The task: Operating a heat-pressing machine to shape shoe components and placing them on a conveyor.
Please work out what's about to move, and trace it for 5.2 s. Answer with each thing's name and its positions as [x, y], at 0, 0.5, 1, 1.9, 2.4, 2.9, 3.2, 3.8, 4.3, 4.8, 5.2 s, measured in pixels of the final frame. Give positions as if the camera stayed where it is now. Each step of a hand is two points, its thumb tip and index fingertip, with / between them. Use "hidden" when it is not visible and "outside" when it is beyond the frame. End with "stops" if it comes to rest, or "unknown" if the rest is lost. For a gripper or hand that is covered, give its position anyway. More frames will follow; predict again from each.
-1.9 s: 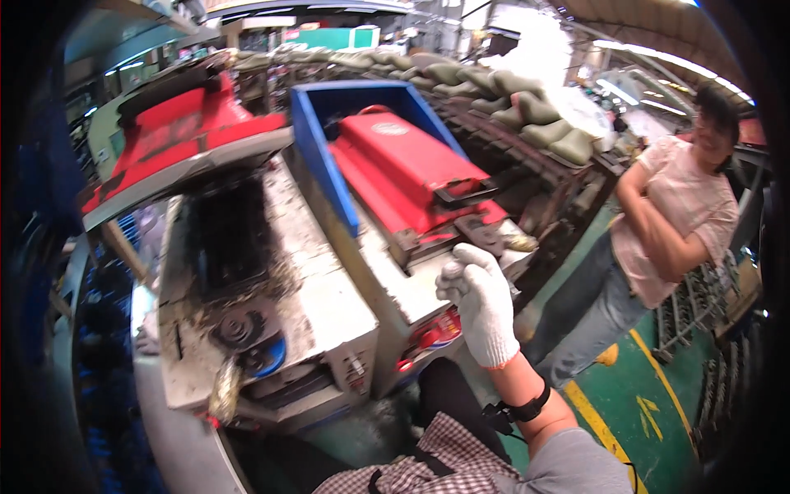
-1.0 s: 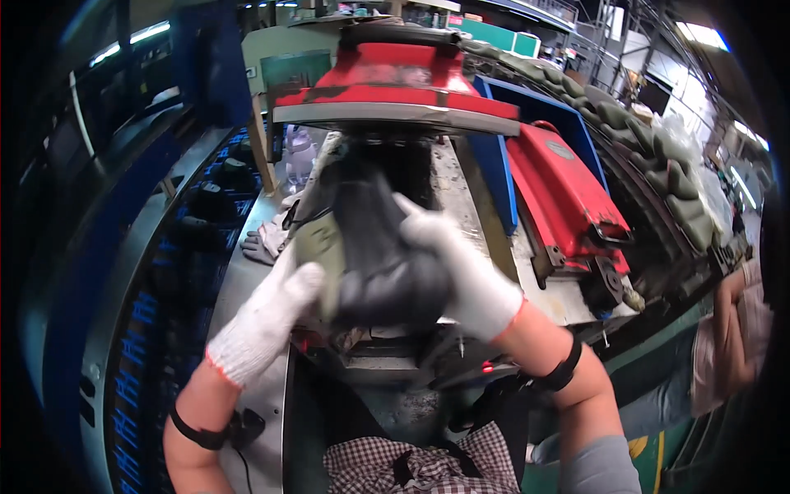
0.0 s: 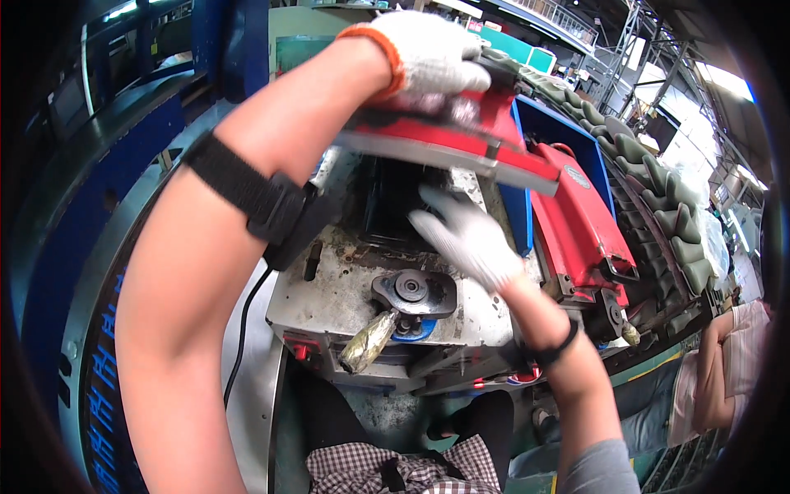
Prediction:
red press lid with black handle: [444, 123] [429, 186] [423, 185] [413, 182] stops
cam latch with tape-wrapped lever: [395, 315] [383, 313] [442, 306] stops
cam latch with tape-wrapped lever: [620, 321] [620, 321] [620, 321] [593, 312] stops
left hand: [480, 81]/[463, 63] [448, 236]/[417, 240] [431, 243]/[408, 238] [604, 280]/[614, 269] [611, 279]/[607, 268] [611, 280]/[605, 269] [611, 278]/[605, 268] [615, 277]/[607, 268] stops
right hand: [419, 221]/[430, 193] [367, 350]/[320, 325] [519, 339]/[475, 318] [615, 304]/[606, 311] stops

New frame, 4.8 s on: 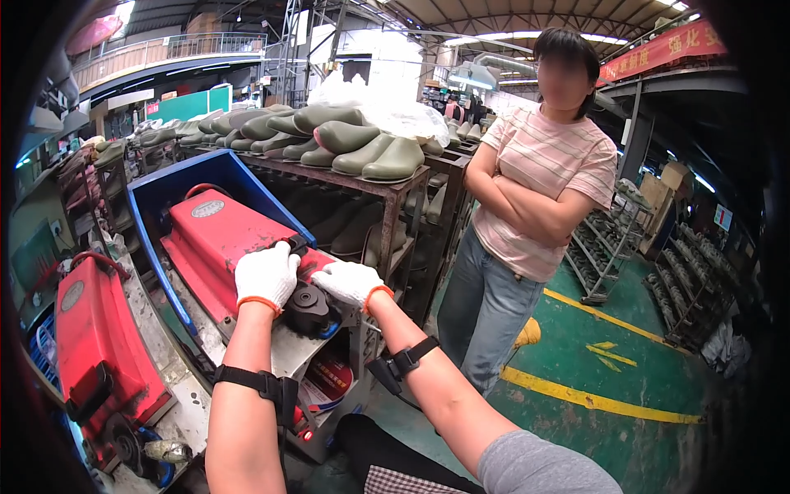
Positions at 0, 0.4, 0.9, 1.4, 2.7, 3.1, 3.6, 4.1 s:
red press lid with black handle: [230, 247] [230, 247] [234, 239] [249, 136] [205, 167] stops
cam latch with tape-wrapped lever: [318, 298] [317, 297] [314, 310] [318, 322] stops
left hand: [293, 256]/[282, 258] [296, 255]/[285, 257] [279, 260]/[282, 233] [215, 176]/[206, 150] outside unknown
right hand: [316, 277]/[326, 283] [319, 276]/[328, 281] [323, 345]/[316, 324] [258, 268]/[263, 232] [256, 474]/[213, 420] [316, 302]/[297, 291] [305, 322]/[290, 309] [260, 406]/[253, 406]

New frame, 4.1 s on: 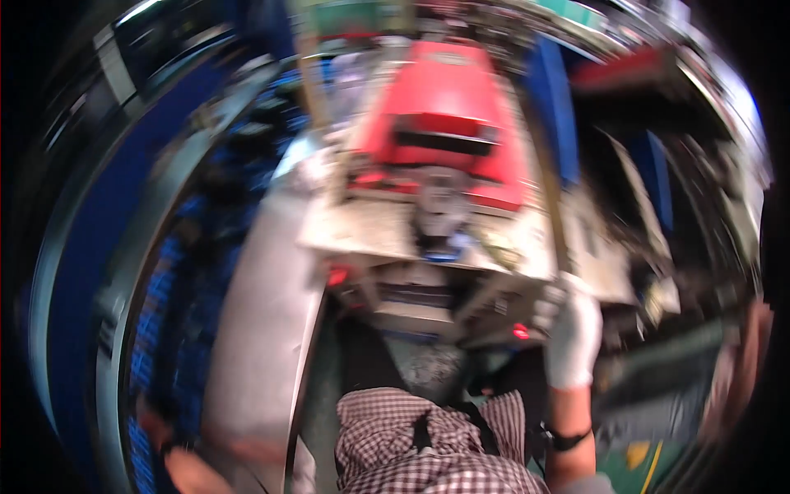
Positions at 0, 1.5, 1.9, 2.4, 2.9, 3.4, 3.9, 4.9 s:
black shoe on last: hidden [633, 178] [616, 188] [643, 181] hidden hidden hidden hidden
red press lid with black handle: [642, 86] [686, 101] [667, 103] [678, 125] [630, 174] [620, 165] stops
cam latch with tape-wrapped lever: [654, 290] [654, 290] [654, 290] [654, 290] [663, 276] [675, 281] stops
left hand: [154, 391]/[136, 384] [695, 66]/[668, 19] [697, 60]/[683, 49] [676, 95]/[670, 71] [605, 212]/[620, 175] [599, 216]/[615, 181] [473, 155]/[470, 132] [444, 151]/[430, 137]
right hand: [575, 292]/[565, 284] [629, 157]/[636, 147] [603, 181]/[613, 158] [654, 249]/[652, 222] [630, 312]/[635, 293] [669, 240]/[677, 221] [655, 227]/[658, 213] [649, 222]/[652, 214]

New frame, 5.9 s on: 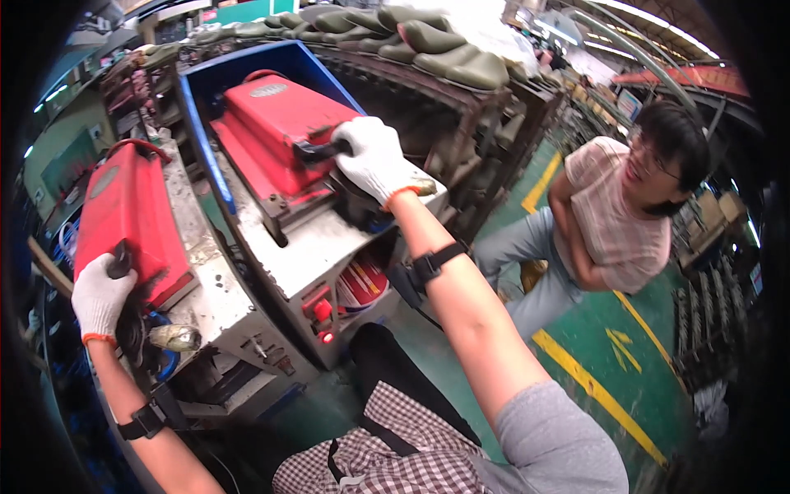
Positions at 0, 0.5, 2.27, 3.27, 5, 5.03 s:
left hand: [130, 274]/[119, 272] [127, 274]/[116, 274] [135, 259]/[122, 278] [133, 258]/[121, 277] [145, 265]/[137, 281] [145, 265]/[136, 281]
right hand: [343, 152]/[341, 145] [342, 153]/[338, 144] [344, 144]/[337, 134] [179, 493]/[174, 476] [161, 343]/[149, 309] [160, 343]/[148, 309]

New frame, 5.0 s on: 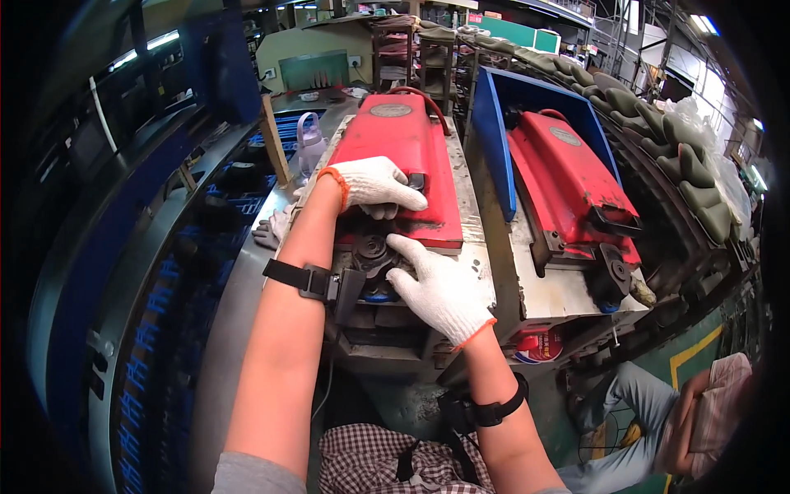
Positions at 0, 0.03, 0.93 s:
left hand: [422, 206]/[397, 210] [423, 206]/[397, 210] [397, 195]/[379, 200]

